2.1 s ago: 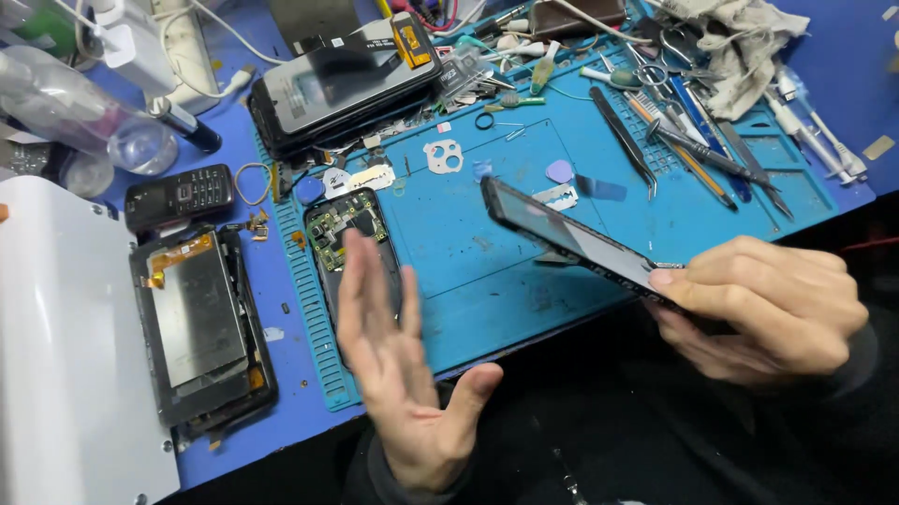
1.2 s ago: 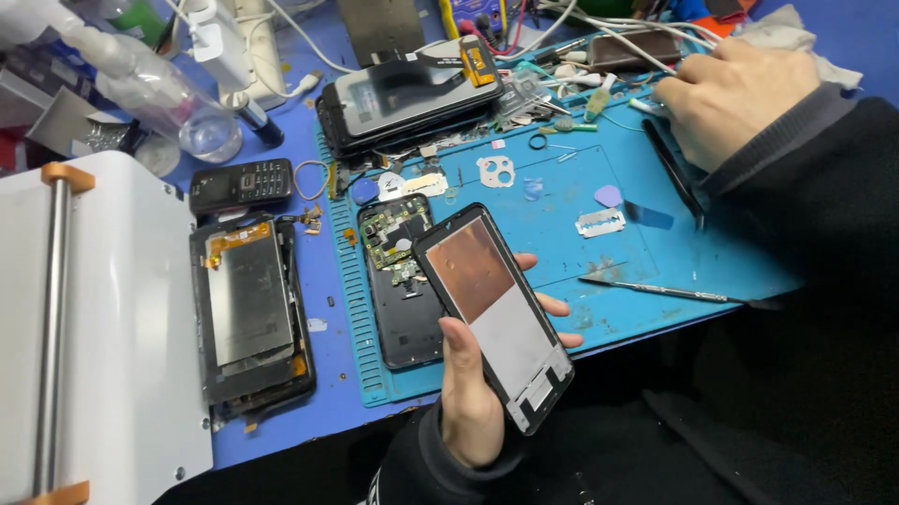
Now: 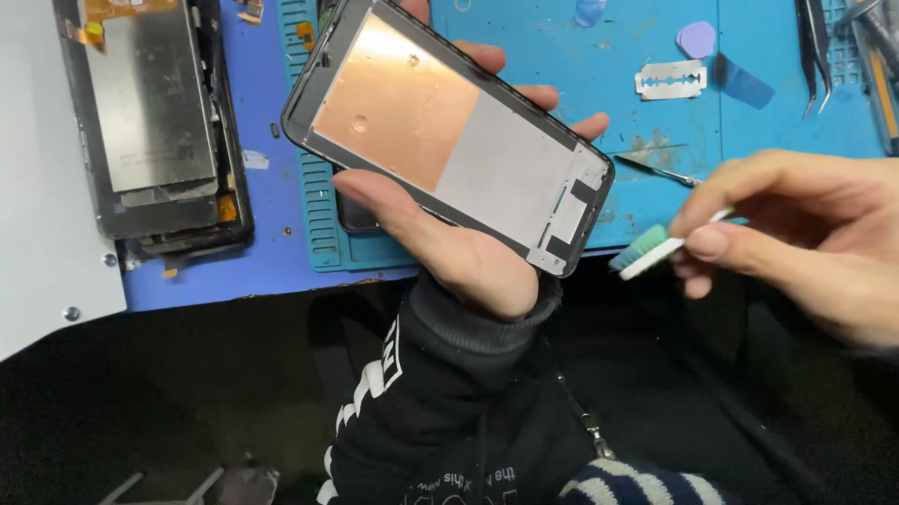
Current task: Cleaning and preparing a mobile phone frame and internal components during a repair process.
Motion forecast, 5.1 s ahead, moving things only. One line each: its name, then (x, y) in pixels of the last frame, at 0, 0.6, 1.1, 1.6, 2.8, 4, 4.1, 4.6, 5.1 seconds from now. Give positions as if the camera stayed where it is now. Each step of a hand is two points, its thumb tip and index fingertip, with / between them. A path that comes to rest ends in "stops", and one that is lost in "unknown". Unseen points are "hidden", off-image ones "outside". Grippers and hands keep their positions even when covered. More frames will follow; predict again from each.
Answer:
black phone frame with copper and grey sheet: (449, 129) (467, 145) (466, 151) (475, 158) (536, 154) (595, 190) (603, 187) (604, 195) (610, 183)
green and white toothbrush: (660, 248) (599, 278) (643, 187) (688, 117) (750, 208) (679, 151) (624, 246) outside (631, 284)
left hand: (333, 190)/(425, 51) (353, 210)/(459, 74) (363, 217)/(453, 80) (373, 219)/(459, 80) (422, 116)/(556, 62) (523, 107)/(656, 139) (533, 101)/(659, 114) (541, 112)/(658, 122) (539, 105)/(647, 147)
right hand: (701, 236)/(686, 227) (634, 256)/(624, 249) (694, 156)/(687, 155) (745, 101)/(737, 96) (782, 185)/(764, 183) (747, 117)/(731, 103) (677, 217)/(661, 197) (722, 132)/(711, 130) (707, 198)/(691, 192)

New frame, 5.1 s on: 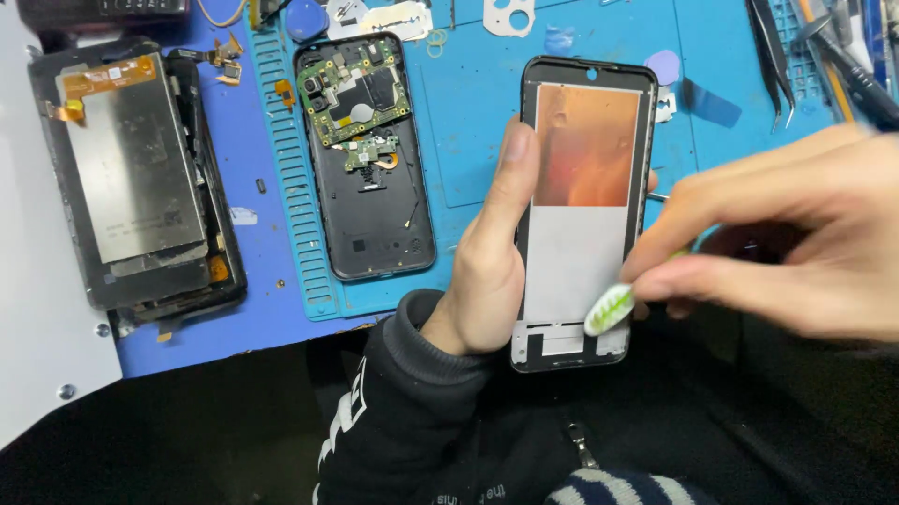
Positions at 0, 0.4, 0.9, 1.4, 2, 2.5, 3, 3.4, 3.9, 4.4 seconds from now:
black phone frame with copper and grey sheet: (582, 215) (585, 218) (589, 217) (578, 225) (584, 217) (585, 230) (578, 335) (572, 349) (588, 365) (600, 369)
green and white toothbrush: (614, 306) (623, 361) (634, 357) (664, 138) (646, 264) (655, 199) (786, 219) (668, 238) (602, 262) (565, 261)
left hand: (504, 145)/(617, 175) (515, 138)/(609, 150) (516, 144)/(618, 174) (504, 146)/(627, 143) (502, 145)/(628, 177) (503, 156)/(629, 173) (492, 266)/(633, 256) (489, 285)/(617, 301) (521, 306)/(633, 328) (534, 321)/(635, 352)
right hand: (682, 216)/(668, 208) (687, 272)/(674, 262) (681, 308)/(664, 296) (711, 98)/(695, 110) (679, 223)/(664, 221) (705, 160)/(690, 155) (824, 232)/(797, 235) (697, 254)/(696, 230) (630, 277)/(615, 259) (608, 267)/(584, 241)

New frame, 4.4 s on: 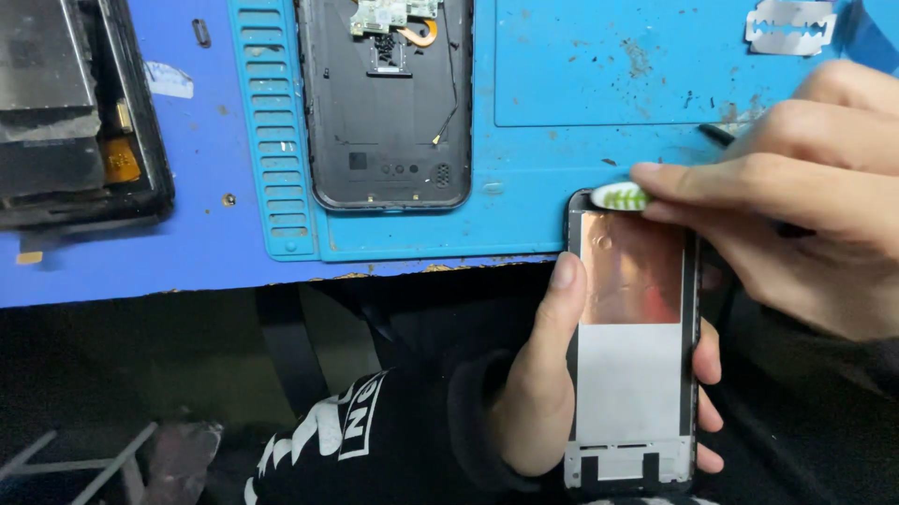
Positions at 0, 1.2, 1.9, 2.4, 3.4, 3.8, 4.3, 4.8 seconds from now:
green and white toothbrush: (621, 198) (711, 210) (697, 205) (604, 208) (588, 212) (614, 211) (693, 210) (601, 214)
left hand: (556, 270)/(679, 325) (566, 288)/(687, 319) (567, 293)/(689, 326) (565, 284)/(688, 341) (558, 277)/(679, 329) (561, 275)/(673, 329) (559, 281)/(681, 320) (563, 276)/(679, 324)
right hand: (678, 214)/(665, 174) (732, 233)/(726, 207) (735, 216)/(739, 204) (647, 211)/(632, 178) (646, 225)/(632, 187) (663, 217)/(643, 186) (731, 219)/(722, 209) (638, 219)/(620, 186)

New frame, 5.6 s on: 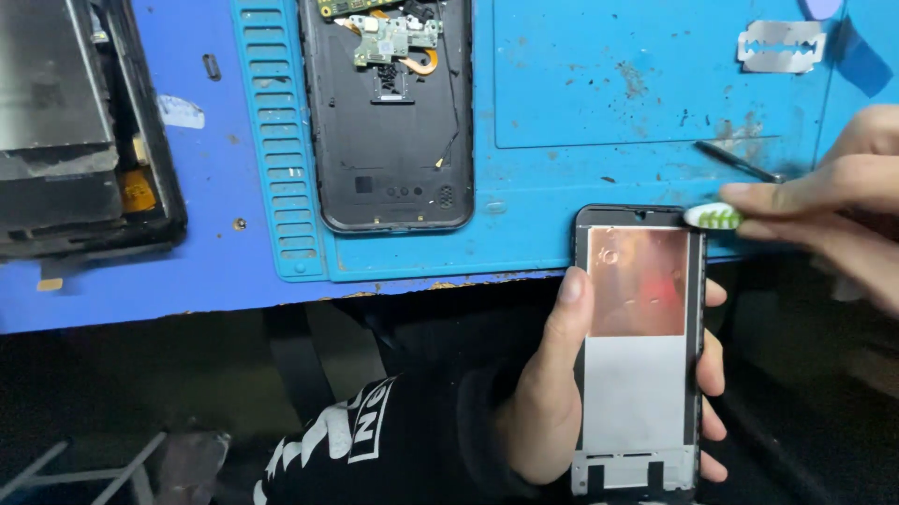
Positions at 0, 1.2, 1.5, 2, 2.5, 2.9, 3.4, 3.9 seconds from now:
green and white toothbrush: (715, 217) (703, 222) (703, 216) (782, 199) (670, 209) (656, 208) (751, 184) (652, 209)
right hand: (713, 231)/(709, 209) (718, 239)/(698, 203) (720, 233)/(713, 213) (748, 225)/(735, 196) (710, 220)/(696, 191) (702, 222)/(686, 189) (761, 197)/(738, 174) (695, 224)/(682, 191)

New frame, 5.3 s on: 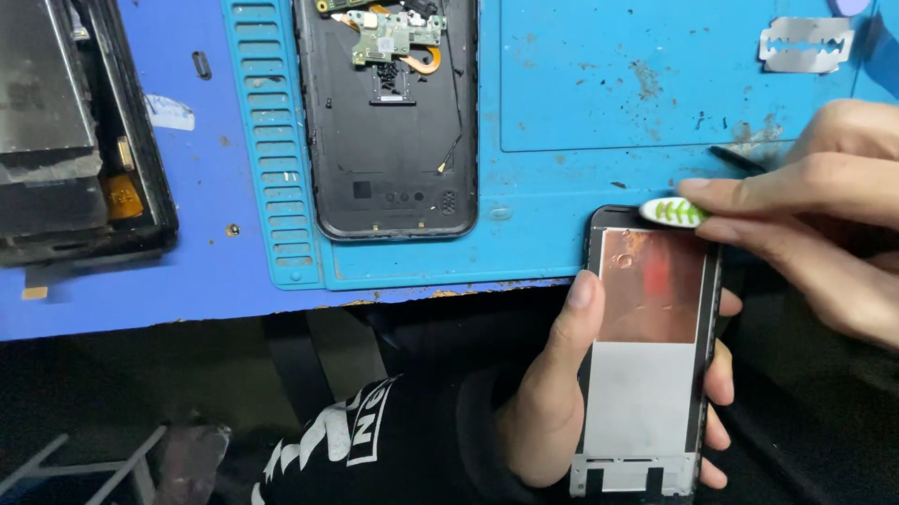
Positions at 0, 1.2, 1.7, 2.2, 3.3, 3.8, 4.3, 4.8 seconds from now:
black phone frame with copper and grey sheet: (646, 353) (643, 354) (644, 353) (645, 353) (639, 352) (640, 352) (613, 299) (637, 256)
green and white toothbrush: (674, 213) (679, 216) (712, 220) (689, 214) (706, 212) (692, 218) (596, 228) (662, 179)
left hand: (565, 301)/(689, 345) (564, 297)/(684, 343) (566, 301)/(691, 341) (565, 298)/(686, 343) (562, 298)/(685, 340) (561, 287)/(685, 337) (525, 234)/(670, 217) (541, 202)/(685, 169)
right hand: (731, 231)/(704, 195) (719, 234)/(700, 199) (761, 235)/(741, 199) (731, 235)/(714, 197) (758, 226)/(732, 191) (738, 236)/(719, 194) (663, 252)/(633, 215) (742, 209)/(703, 162)

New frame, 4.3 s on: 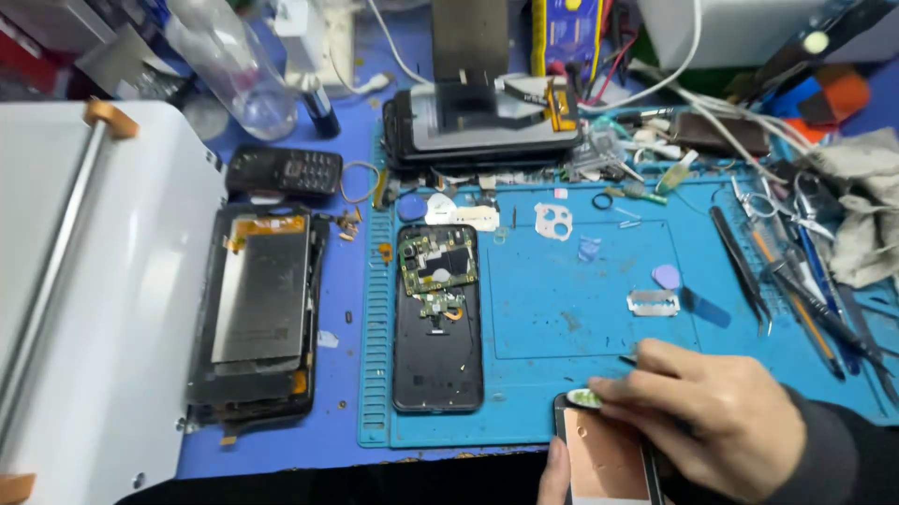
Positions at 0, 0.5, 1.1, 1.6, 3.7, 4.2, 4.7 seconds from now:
black phone frame with copper and grey sheet: (608, 456) (620, 422) (634, 491) (637, 500) (646, 484) (645, 489) outside
green and white toothbrush: (586, 398) (616, 364) (615, 376) (619, 388) hidden hidden (717, 418)
left hand: (539, 401)/(637, 395) (549, 381)/(637, 363) (568, 423)/(675, 490) (575, 437)/(676, 490) (567, 443)/(657, 409) (576, 450)/(676, 486) (568, 455)/(675, 500)
right hand: (633, 417)/(607, 390) (667, 385)/(636, 355) (654, 391)/(631, 362) (648, 397)/(635, 375) unknown

